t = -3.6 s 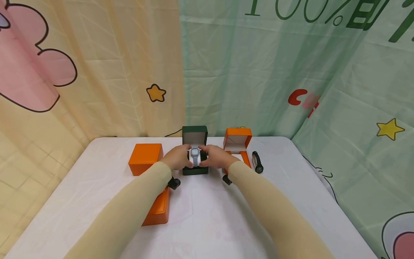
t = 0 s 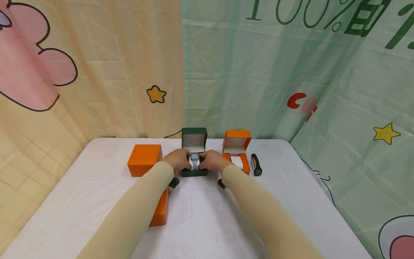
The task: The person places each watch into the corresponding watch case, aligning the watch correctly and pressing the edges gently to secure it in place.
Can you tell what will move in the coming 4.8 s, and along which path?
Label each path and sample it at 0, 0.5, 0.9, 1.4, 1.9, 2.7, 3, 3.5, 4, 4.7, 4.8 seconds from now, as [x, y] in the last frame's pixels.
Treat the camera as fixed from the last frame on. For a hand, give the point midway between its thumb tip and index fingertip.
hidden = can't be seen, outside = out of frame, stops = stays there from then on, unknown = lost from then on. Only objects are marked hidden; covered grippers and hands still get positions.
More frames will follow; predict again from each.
left hand: [189, 163] [189, 163] [189, 164] [189, 164] [189, 164] [179, 132] [175, 126] [181, 129] stops
right hand: [196, 162] [196, 162] [196, 162] [196, 162] [194, 162] [203, 142] [203, 130] [202, 126] [201, 129] stops

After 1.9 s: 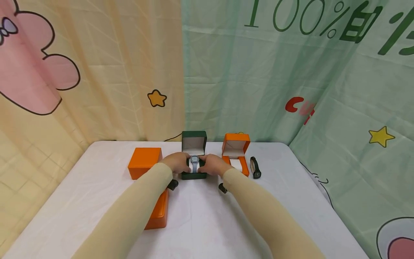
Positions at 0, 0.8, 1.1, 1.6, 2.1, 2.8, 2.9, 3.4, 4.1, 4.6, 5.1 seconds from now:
left hand: [189, 167] [179, 135] [176, 129] [182, 132] [183, 133] [183, 134] [183, 134] [183, 135] [183, 137] stops
right hand: [194, 165] [203, 144] [203, 132] [202, 129] [201, 131] [201, 132] [201, 133] [201, 133] [201, 135] stops

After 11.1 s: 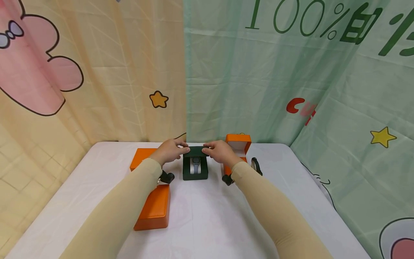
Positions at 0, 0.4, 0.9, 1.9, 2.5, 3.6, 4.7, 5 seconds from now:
left hand: [187, 149] [187, 149] [187, 150] [187, 152] [187, 153] [185, 165] stops
right hand: [201, 148] [201, 148] [201, 149] [201, 151] [201, 152] [198, 162] stops

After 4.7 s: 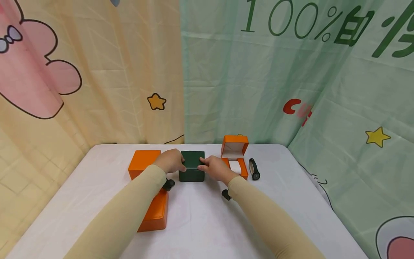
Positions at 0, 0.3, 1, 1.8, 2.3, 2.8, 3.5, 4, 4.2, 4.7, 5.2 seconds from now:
left hand: [182, 168] [182, 168] [182, 168] [183, 167] [217, 160] [232, 167] stops
right hand: [197, 163] [197, 163] [197, 163] [199, 163] [235, 156] [255, 171] [254, 176] stops

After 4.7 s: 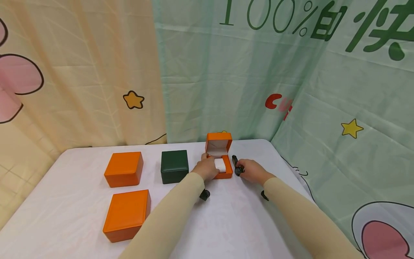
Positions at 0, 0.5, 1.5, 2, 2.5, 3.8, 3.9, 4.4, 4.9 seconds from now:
right hand: [238, 173] [238, 172] [237, 173] [237, 173] [238, 173] [239, 173] [240, 173] [241, 168] [239, 163]

